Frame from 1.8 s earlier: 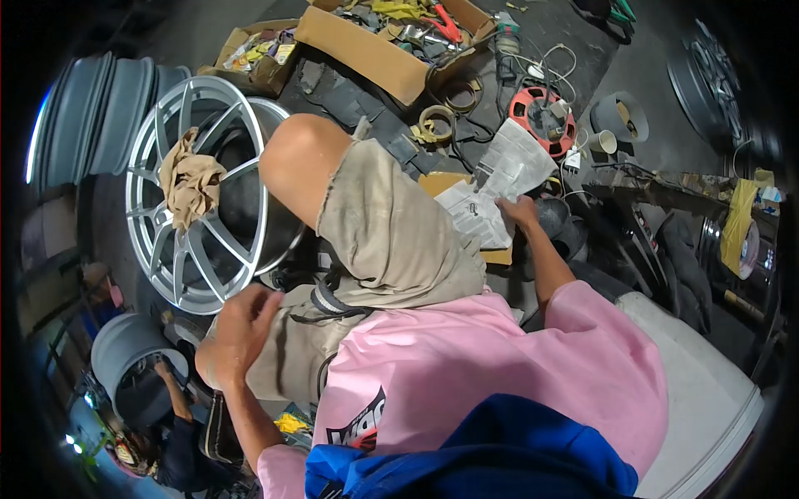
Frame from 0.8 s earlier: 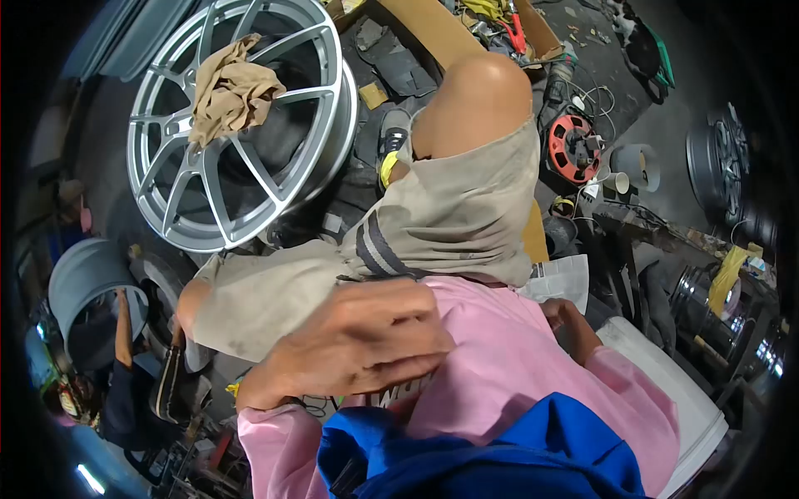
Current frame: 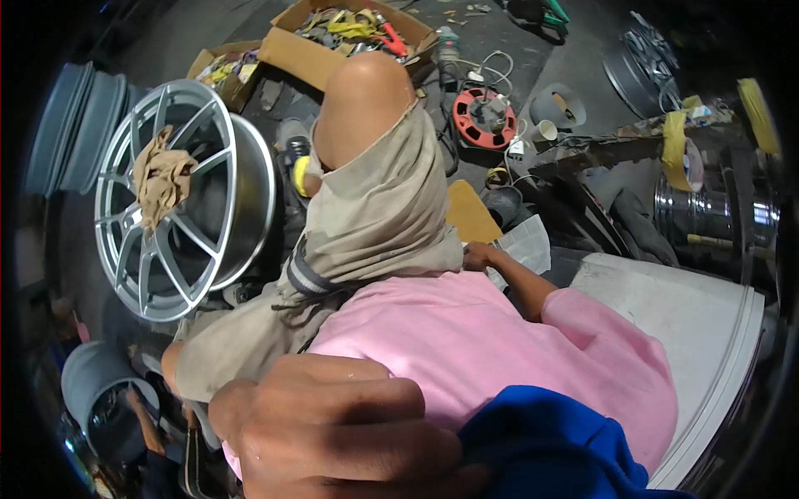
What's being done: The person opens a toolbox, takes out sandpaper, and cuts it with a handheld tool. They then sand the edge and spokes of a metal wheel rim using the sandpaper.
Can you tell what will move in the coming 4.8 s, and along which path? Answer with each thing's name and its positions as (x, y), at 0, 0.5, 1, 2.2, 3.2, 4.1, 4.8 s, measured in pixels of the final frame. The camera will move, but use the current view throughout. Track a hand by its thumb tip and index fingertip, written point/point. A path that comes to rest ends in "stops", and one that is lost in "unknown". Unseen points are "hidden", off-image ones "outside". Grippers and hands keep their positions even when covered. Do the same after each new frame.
newspaper sheet: (523, 247) (521, 247) (498, 249) hidden hidden hidden hidden
red toolbox with grey lid: hidden hidden hidden (320, 384) (311, 375) (294, 388) (292, 397)
left hand: (445, 460)/(467, 478) (506, 492)/(498, 464) (184, 343)/(214, 317) (321, 389)/(302, 425) (297, 412)/(293, 424) (269, 439)/(273, 429) (275, 445)/(280, 439)
right hand: (459, 264)/(462, 261) (442, 238)/(446, 236) (451, 229)/(456, 227) (287, 58)/(298, 56) (269, 73)/(278, 75) (268, 76)/(278, 80) (270, 80)/(280, 84)

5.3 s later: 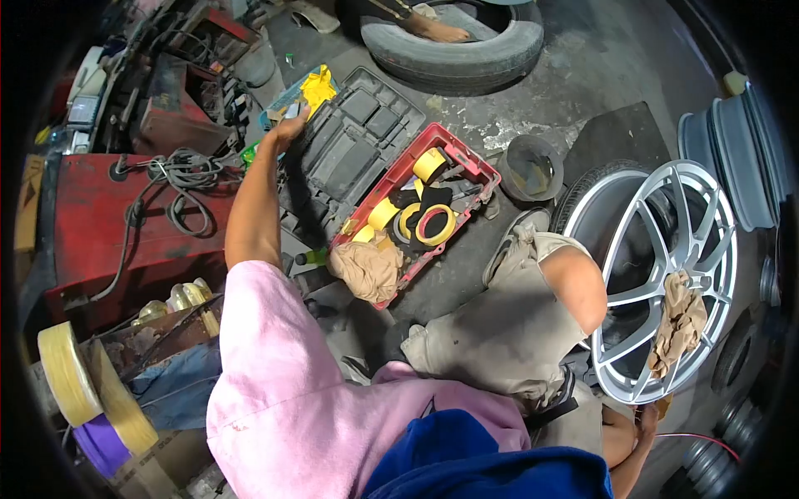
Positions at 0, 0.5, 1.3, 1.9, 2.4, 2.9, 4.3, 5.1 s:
thin metal blade tool: hidden hidden (435, 149) (345, 128) (451, 198) (516, 241) (681, 375) (673, 374)
left hand: (310, 105)/(298, 109) (431, 149)/(420, 145) (405, 137)/(417, 138) (340, 120)/(346, 117) (463, 201)/(456, 193) (549, 252)/(555, 232) (669, 394)/(672, 388) (680, 377)/(674, 374)
right hand: (646, 399)/(639, 398) (647, 395)/(642, 393) (649, 393)/(644, 391) (661, 380)/(657, 378) (657, 380)/(652, 381) (657, 397)/(651, 396) (678, 384)/(675, 380) (664, 388)/(661, 385)

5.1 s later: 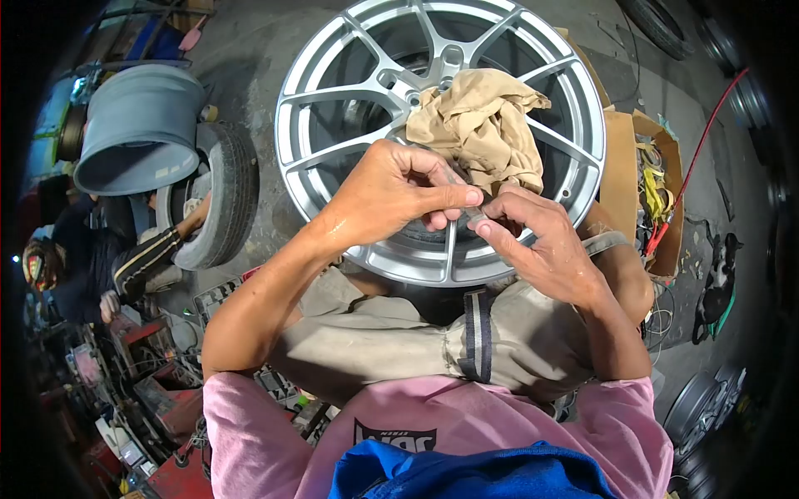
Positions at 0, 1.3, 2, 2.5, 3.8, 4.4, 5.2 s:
thin metal blade tool: (467, 206) (622, 190) (636, 180) (571, 175) (583, 168) hidden hidden
metal tin can: hidden hidden hidden hidden hidden (223, 339) (277, 290)
left hand: (475, 196)/(468, 203) (275, 121)/(279, 143) (250, 147)/(255, 162) (239, 191)/(250, 195) (261, 179)/(270, 187) (175, 223)/(183, 215) (290, 294)/(260, 286)
right hand: (483, 230)/(492, 225) (634, 171)/(619, 165) (643, 176)/(626, 169) (586, 149)/(572, 146) (583, 173)/(586, 184) (580, 153)/(580, 155) (582, 135)/(598, 137)

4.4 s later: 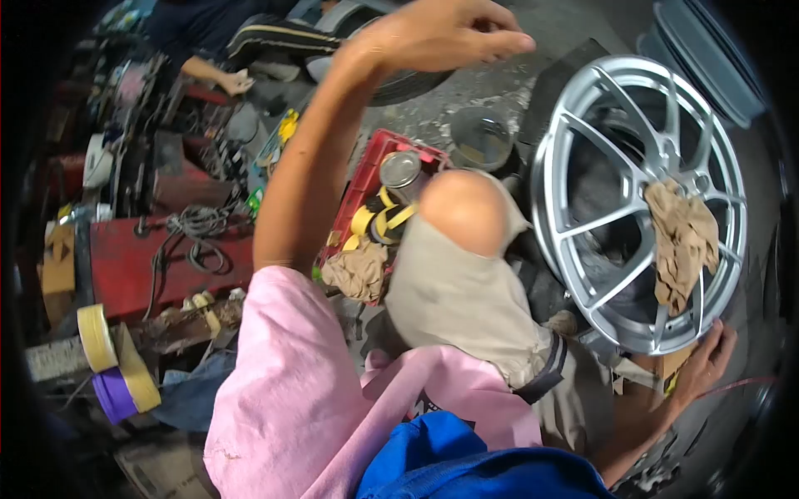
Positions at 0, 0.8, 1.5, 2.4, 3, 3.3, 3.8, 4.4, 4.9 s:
metal tin can: (402, 173) (403, 170) (391, 85) (432, 139) stops
grey plastic bowl: (481, 137) (481, 137) (481, 137) (481, 137) (482, 138) (495, 134) (512, 109) stops
left hand: (529, 42)/(514, 42) (412, 184)/(385, 152) (407, 94)/(362, 64) (441, 150)/(411, 119) (469, 116)/(458, 116) (474, 105)/(460, 112) (487, 94)/(474, 101) (397, 142)/(396, 155) (394, 193)/(381, 186)
right hand: (719, 325)/(714, 324) (719, 313)/(720, 322) (725, 308)/(722, 318) (724, 290)/(723, 297) (727, 287)/(726, 306) (727, 292)/(726, 307) (726, 281)/(727, 295) (722, 282)/(723, 288) (724, 293)/(723, 304)

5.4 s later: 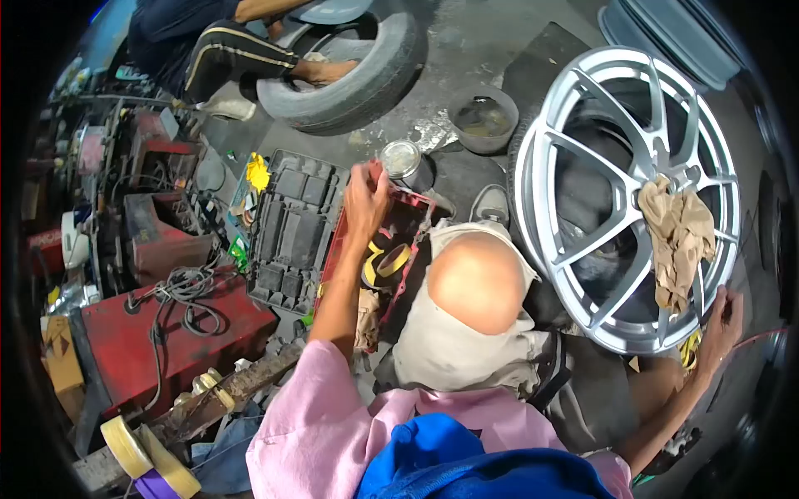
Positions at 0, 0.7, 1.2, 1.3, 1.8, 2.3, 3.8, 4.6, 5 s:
thin metal blade tool: hidden (728, 295) hidden hidden hidden (520, 330) (536, 302) hidden hidden
metal tin can: (403, 163) (403, 163) (444, 153) (446, 150) (460, 160) (475, 198) hidden hidden (474, 205)
small red tube: (375, 173) (421, 139) (454, 154) (455, 154) (467, 168) (487, 204) hidden hidden (471, 211)
small white square piece: hidden hidden (510, 278) (510, 278) (510, 278) (510, 278) (505, 299) (459, 248) hidden
left hand: (386, 176)/(374, 173) (436, 166)/(406, 132) (458, 178)/(440, 133) (457, 181)/(438, 131) (469, 188)/(452, 147) (474, 215)/(475, 181) (518, 303)/(508, 301) (437, 274)/(438, 275) (348, 249)/(348, 248)
right hand: (724, 290)/(721, 300) (724, 302)/(722, 308) (720, 327)/(718, 329) (721, 332)/(719, 334) (666, 404)/(671, 398) (527, 344)/(526, 336) (524, 311)/(523, 310) (615, 304)/(621, 298) (567, 329)/(568, 321)

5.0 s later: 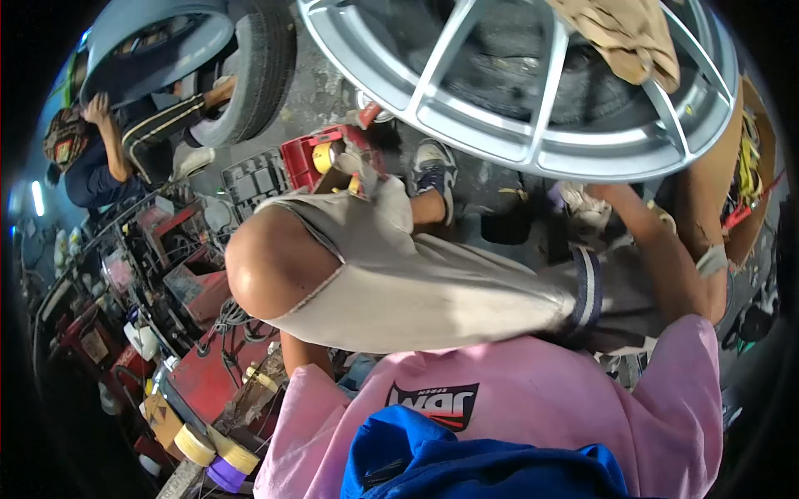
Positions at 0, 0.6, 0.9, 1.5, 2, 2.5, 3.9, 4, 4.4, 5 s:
thin metal blade tool: hidden (506, 158) (421, 132) (409, 112) (406, 111) (453, 137) (516, 158) (481, 144) (460, 124) (447, 128)
metal tin can: (375, 107) (375, 107) (376, 99) (382, 96) (382, 98) (388, 97) (413, 113) (421, 120) stops
small red tube: (368, 115) (368, 115) (377, 96) (375, 83) (375, 82) (382, 78) (406, 94) (419, 105) (413, 99) (413, 95)
left hand: (295, 211)/(300, 209) (318, 137)/(301, 123) (371, 114)/(363, 96) (391, 115)/(360, 76) (388, 117)/(361, 82) (389, 109)/(368, 83) (412, 139)/(395, 92) (419, 146)/(406, 94) (407, 123)/(403, 102) (428, 139)/(400, 96)
right hand: (587, 179)/(586, 168) (503, 172)/(509, 165) (426, 140)/(431, 140) (406, 113)/(406, 128) (404, 113)/(404, 125) (461, 147)/(470, 158) (511, 165)/(516, 158) (480, 154)/(486, 154) (460, 142)/(463, 139) (447, 126)/(442, 141)

